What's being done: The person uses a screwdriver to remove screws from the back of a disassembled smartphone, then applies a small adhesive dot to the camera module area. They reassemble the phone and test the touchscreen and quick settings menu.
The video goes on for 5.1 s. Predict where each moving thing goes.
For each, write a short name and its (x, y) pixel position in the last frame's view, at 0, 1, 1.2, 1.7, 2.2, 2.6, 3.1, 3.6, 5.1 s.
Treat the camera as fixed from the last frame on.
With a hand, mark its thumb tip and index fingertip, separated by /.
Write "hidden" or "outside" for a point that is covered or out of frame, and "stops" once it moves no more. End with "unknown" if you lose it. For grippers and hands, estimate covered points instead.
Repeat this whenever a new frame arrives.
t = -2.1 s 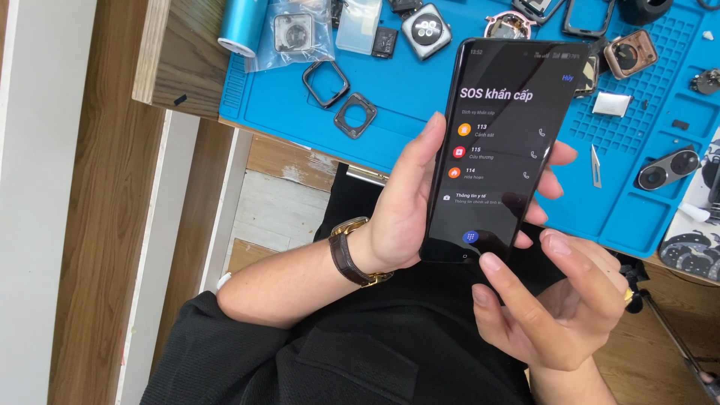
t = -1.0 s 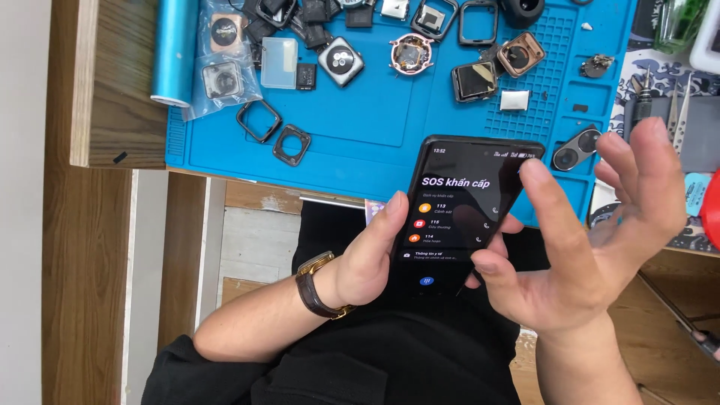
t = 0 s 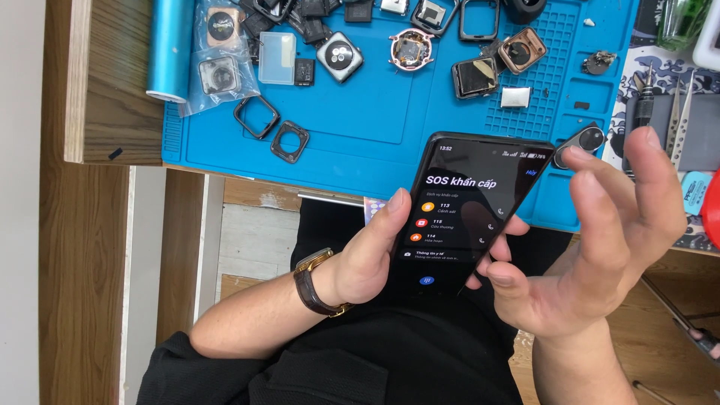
black smartphone: (461, 216) (459, 204) (457, 197) (453, 194) (444, 182) (435, 173) (441, 177) (469, 209) (474, 214)
left hand: (403, 192)/(483, 209) (399, 181)/(449, 167) (395, 180)/(432, 161) (388, 178)/(425, 160) (388, 155)/(458, 173) (382, 148)/(461, 184) (387, 153)/(456, 160) (423, 183)/(503, 221) (436, 191)/(508, 230)
right hand: (503, 267)/(571, 178) (417, 316)/(425, 235) (430, 305)/(443, 223) (474, 326)/(473, 243) (474, 291)/(472, 252) (421, 311)/(420, 271) (483, 266)/(488, 225) (507, 279)/(535, 163) (534, 293)/(533, 207)

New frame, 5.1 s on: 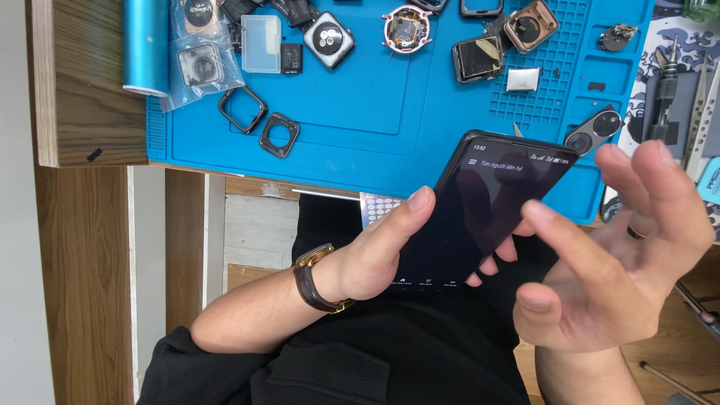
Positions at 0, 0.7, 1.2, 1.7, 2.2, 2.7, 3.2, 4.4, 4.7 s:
black smartphone: (472, 211) (472, 206) (442, 167) (445, 163) (449, 176) (454, 194) (446, 184) stops
left hand: (430, 188)/(510, 227) (425, 177)/(523, 214) (382, 135)/(497, 163) (391, 135)/(494, 161) (377, 145)/(495, 169) (386, 162)/(498, 174) (385, 156)/(495, 164) (392, 150)/(492, 159) (391, 153)/(478, 158)
right hand: (538, 298)/(539, 203) (539, 267)/(571, 183) (524, 237)/(509, 218) (531, 234)/(512, 218) (545, 246)/(521, 225) (535, 264)/(517, 234) (497, 257)/(473, 260) (493, 269)/(480, 210) (482, 303)/(461, 251)

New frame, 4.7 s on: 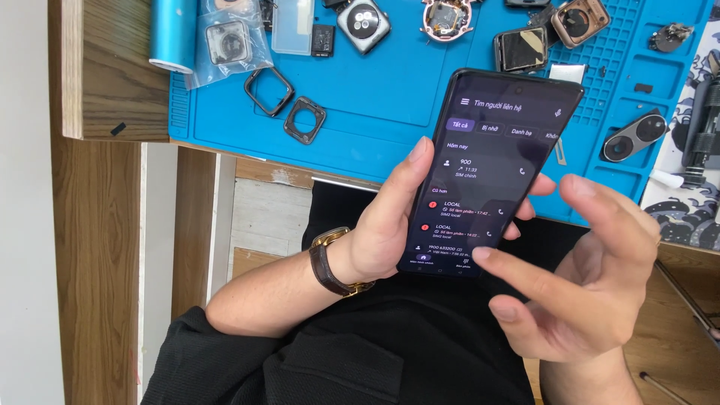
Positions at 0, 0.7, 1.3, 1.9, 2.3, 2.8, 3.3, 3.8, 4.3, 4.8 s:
black smartphone: (480, 175) (479, 173) (493, 189) (483, 169) (482, 167) (489, 171) (481, 167) (461, 150) (451, 149) (452, 151)
left hand: (424, 143)/(513, 154) (422, 138)/(527, 155) (442, 167)/(527, 193) (424, 135)/(534, 151) (424, 135)/(532, 147) (427, 141)/(539, 162) (416, 136)/(528, 149) (393, 115)/(514, 136) (379, 112)/(503, 129) (384, 114)/(500, 122)
right hand: (511, 304)/(488, 249) (522, 292)/(510, 246) (543, 313)/(553, 192) (538, 313)/(522, 243) (500, 318)/(494, 267) (455, 329)/(448, 274) (521, 331)/(523, 251) (448, 326)/(438, 292) (443, 305)/(503, 252) (439, 298)/(488, 248)

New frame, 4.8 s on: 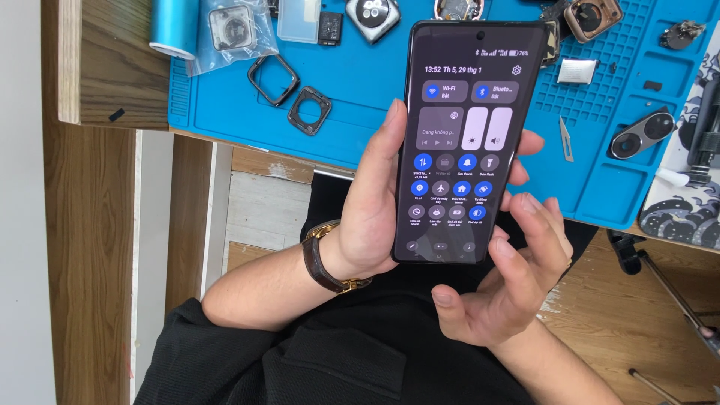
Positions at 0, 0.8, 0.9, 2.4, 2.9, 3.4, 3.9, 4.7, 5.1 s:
black smartphone: (464, 143) (463, 152) (463, 152) (486, 175) (474, 166) (470, 164) (475, 157) (467, 142) (455, 191)
left hand: (395, 103)/(513, 115) (396, 98)/(521, 122) (393, 98)/(525, 132) (413, 170)/(499, 179) (406, 127)/(517, 149) (400, 128)/(513, 126) (404, 122)/(528, 128) (409, 119)/(521, 126) (402, 140)/(512, 155)
right hand: (445, 292)/(496, 242) (443, 297)/(499, 262) (442, 298)/(500, 263) (448, 279)/(502, 239) (445, 282)/(511, 257) (445, 279)/(502, 250) (445, 305)/(456, 296) (455, 305)/(447, 298) (452, 313)/(453, 303)

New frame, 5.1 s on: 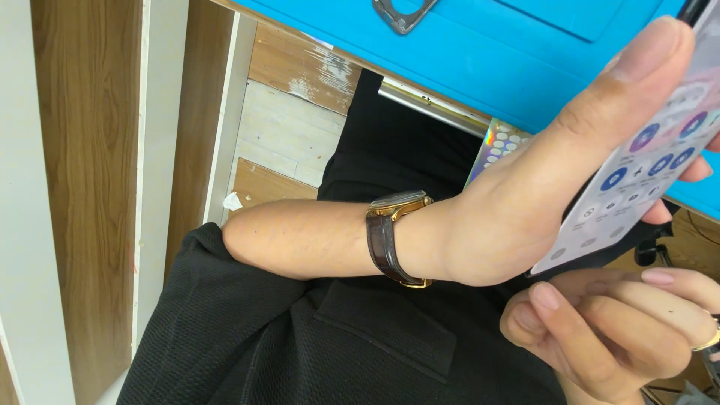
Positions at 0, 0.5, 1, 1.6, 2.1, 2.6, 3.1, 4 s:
black smartphone: (641, 158) (631, 190) (690, 99) (669, 191) (624, 238) outside outside outside
holographic sticker sheet: (495, 152) (495, 152) (495, 152) (495, 152) (514, 159) (536, 168) (558, 177) (704, 205)
left hand: (639, 51)/outside (628, 113)/(707, 97) (595, 65)/outside (569, 124)/(717, 199) (555, 135)/(676, 185) (666, 29)/outside outside outside
right hand: (540, 305)/(544, 295) (514, 286)/(556, 285) (512, 276)/(525, 290) (536, 302)/(532, 317) (556, 290)/(567, 301) (610, 388)/(611, 399) (548, 222)/(515, 204) (634, 184)/(592, 184)

